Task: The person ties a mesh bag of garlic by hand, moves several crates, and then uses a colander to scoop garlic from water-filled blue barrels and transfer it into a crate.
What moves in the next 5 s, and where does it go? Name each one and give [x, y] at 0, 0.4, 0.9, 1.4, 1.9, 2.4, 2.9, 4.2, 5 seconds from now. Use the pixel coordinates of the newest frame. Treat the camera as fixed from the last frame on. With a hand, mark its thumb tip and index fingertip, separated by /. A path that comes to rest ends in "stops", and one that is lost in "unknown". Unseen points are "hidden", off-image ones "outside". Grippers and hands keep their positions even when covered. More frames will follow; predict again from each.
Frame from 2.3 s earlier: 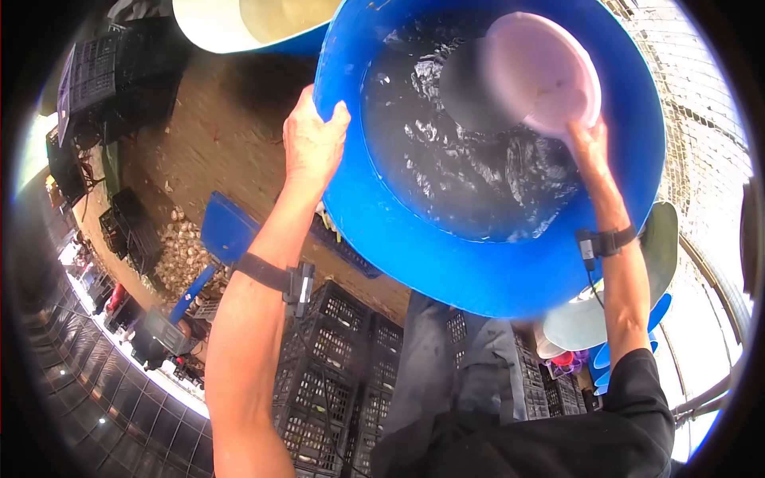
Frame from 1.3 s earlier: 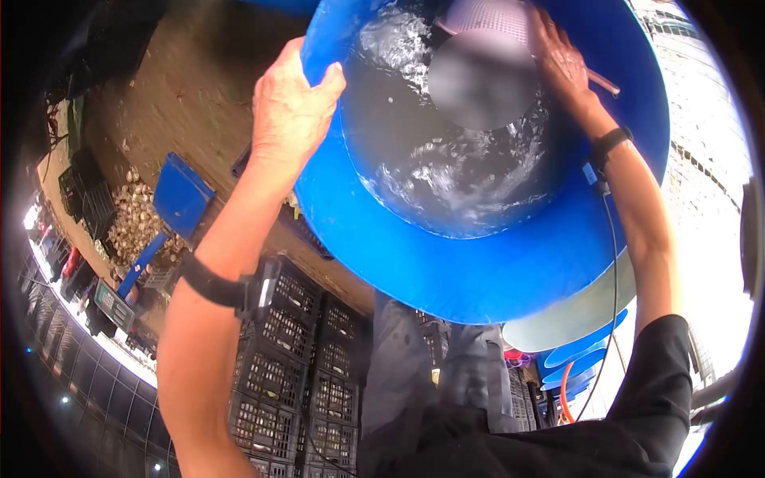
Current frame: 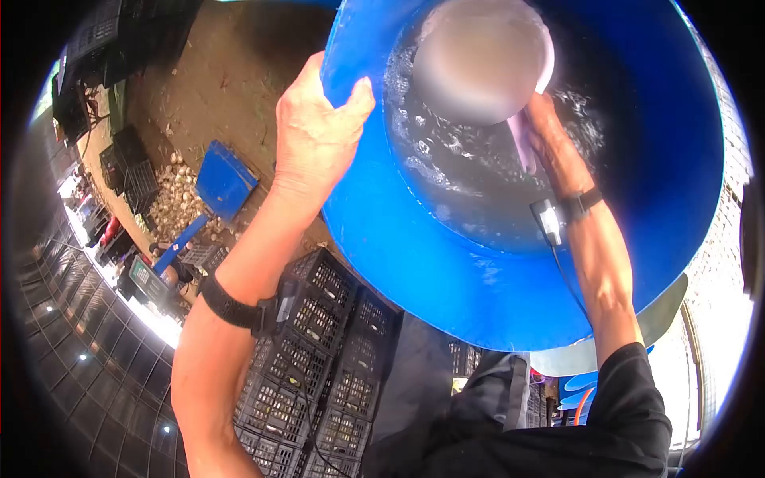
pink plastic colander with handle: [488, 62] [529, 122] [496, 294] [662, 209] [528, 53] hidden hidden [581, 137] [526, 268]
single garlic bulb: hidden hidden [487, 270] [319, 243] hidden hidden hidden hidden hidden
left hand: [370, 81]/[355, 65] [381, 91]/[344, 40] [483, 284]/[485, 251] [320, 246]/[288, 220] [385, 71]/[360, 63] [367, 70]/[362, 67] [372, 76]/[371, 63] [362, 74]/[356, 62] [370, 75]/[352, 56]
right hand: [513, 89]/[510, 90] [551, 186]/[546, 174] [515, 358]/[517, 330] [655, 280]/[678, 251] [578, 81]/[567, 23] [583, 113]/[576, 95] [533, 160]/[531, 150] [601, 143]/[605, 117] [551, 307]/[561, 277]

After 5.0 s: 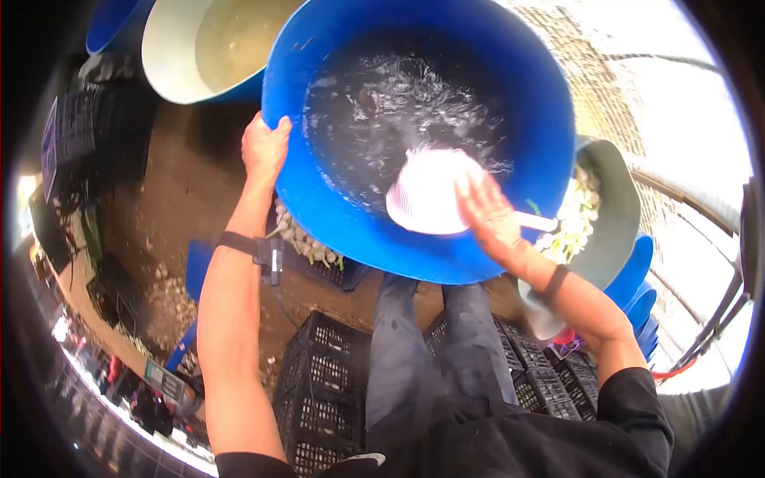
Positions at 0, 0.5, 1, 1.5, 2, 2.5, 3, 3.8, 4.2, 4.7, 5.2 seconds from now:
pink plastic colander with handle: [435, 191] [628, 203] [576, 206] [526, 203] [556, 207] [573, 232] [530, 300] [341, 247] [388, 266] [550, 295] [567, 192]
scoopful of green-stemmed garlic bulbs: hidden hidden [543, 202] [523, 190] [554, 199] [571, 239] [533, 306] [306, 240] stops
left hand: [286, 119]/[275, 115] [374, 217]/[330, 195] [369, 207]/[340, 194] [360, 212]/[336, 200] [362, 210]/[338, 199] [380, 211]/[355, 201] [329, 319]/[320, 305] [279, 341]/[283, 334] [285, 334]/[286, 327] [397, 249]/[377, 229] [425, 224]/[417, 204]
right hand: [478, 213]/[460, 180] [633, 246]/[648, 226] [583, 217]/[587, 210] [532, 207]/[529, 201] [562, 225]/[557, 214] [574, 269]/[572, 260] [533, 327]/[533, 315] [338, 253]/[351, 243] [397, 281]/[410, 268] [566, 326]/[566, 312] [571, 206]/[572, 201]

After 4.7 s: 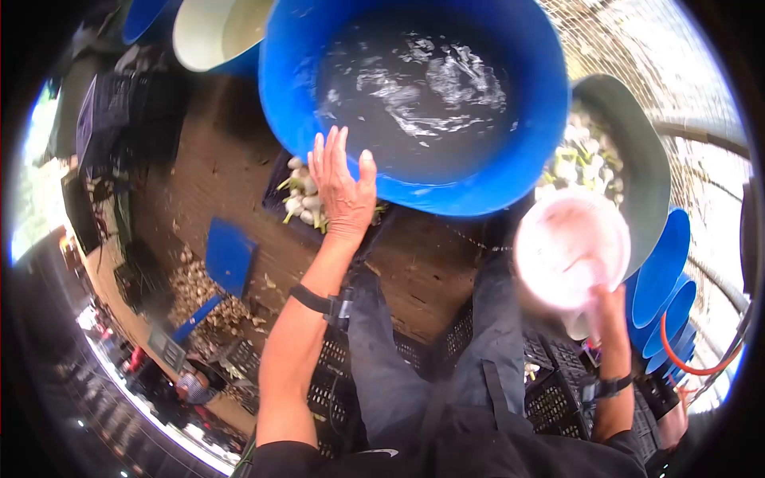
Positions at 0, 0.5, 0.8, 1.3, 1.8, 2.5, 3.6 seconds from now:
pink plastic colander with handle: [571, 249] [588, 159] [543, 160] [561, 153] [607, 191] [454, 296] [361, 254]
scoopful of green-stemmed garlic bulbs: hidden [554, 161] [539, 152] [563, 143] [613, 185] [471, 278] [365, 240]
left hand: [364, 156]/[341, 132] [400, 140]/[392, 122] [398, 143]/[388, 127] [383, 150]/[377, 133] [388, 148]/[378, 130] [327, 296]/[337, 283] [340, 280]/[342, 275]
right hand: [594, 286]/[593, 271] [594, 173]/[595, 169] [549, 167]/[545, 164] [576, 168]/[572, 164] [621, 214]/[614, 205] [475, 309]/[477, 292] [384, 276]/[386, 262]

